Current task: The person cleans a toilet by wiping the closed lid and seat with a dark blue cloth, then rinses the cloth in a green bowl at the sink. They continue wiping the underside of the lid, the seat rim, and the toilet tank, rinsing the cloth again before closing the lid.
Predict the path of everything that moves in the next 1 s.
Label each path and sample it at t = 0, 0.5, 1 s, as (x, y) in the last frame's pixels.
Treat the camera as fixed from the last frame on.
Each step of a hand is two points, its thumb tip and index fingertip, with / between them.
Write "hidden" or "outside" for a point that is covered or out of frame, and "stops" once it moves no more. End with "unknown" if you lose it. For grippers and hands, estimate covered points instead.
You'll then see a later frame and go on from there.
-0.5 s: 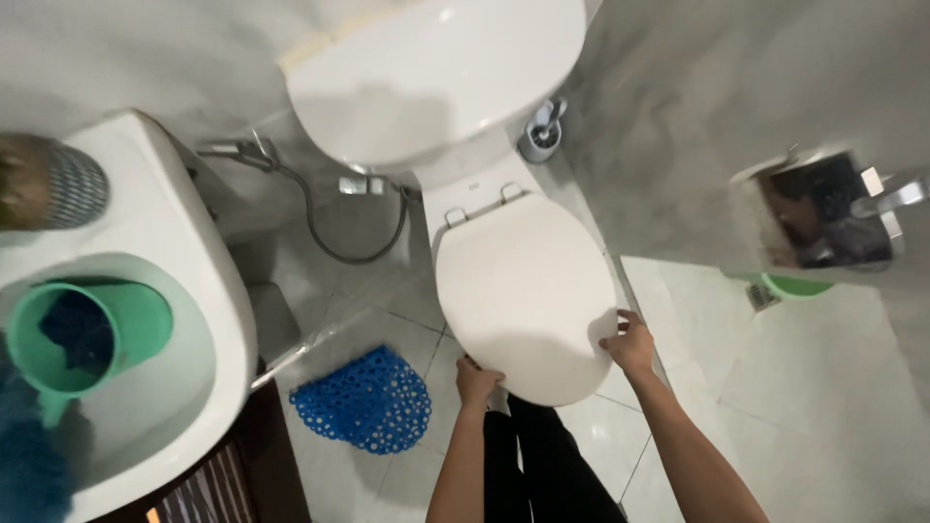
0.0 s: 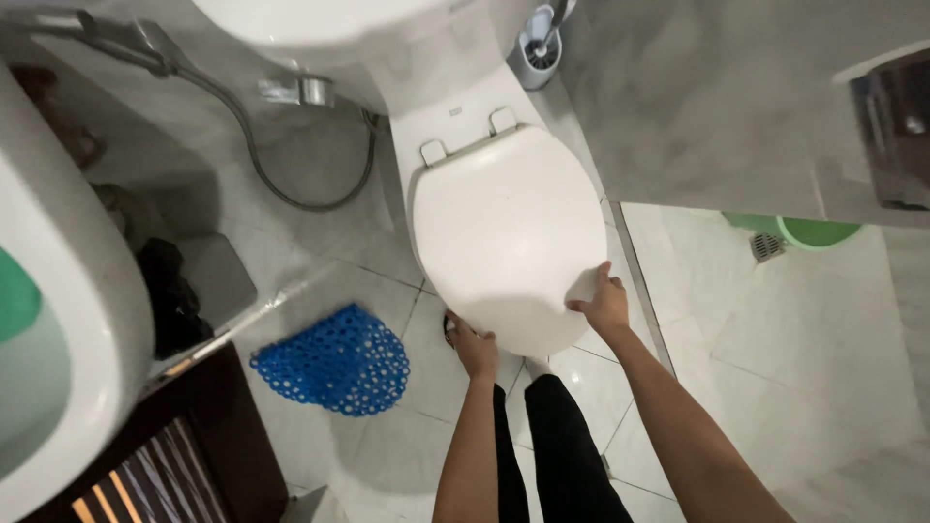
white toilet lid: (510, 241) (506, 232) (506, 222)
left hand: (492, 335)/(450, 316) (489, 333)/(450, 314) (505, 328)/(474, 323)
right hand: (568, 306)/(605, 267) (564, 307)/(609, 262) (582, 287)/(605, 250)

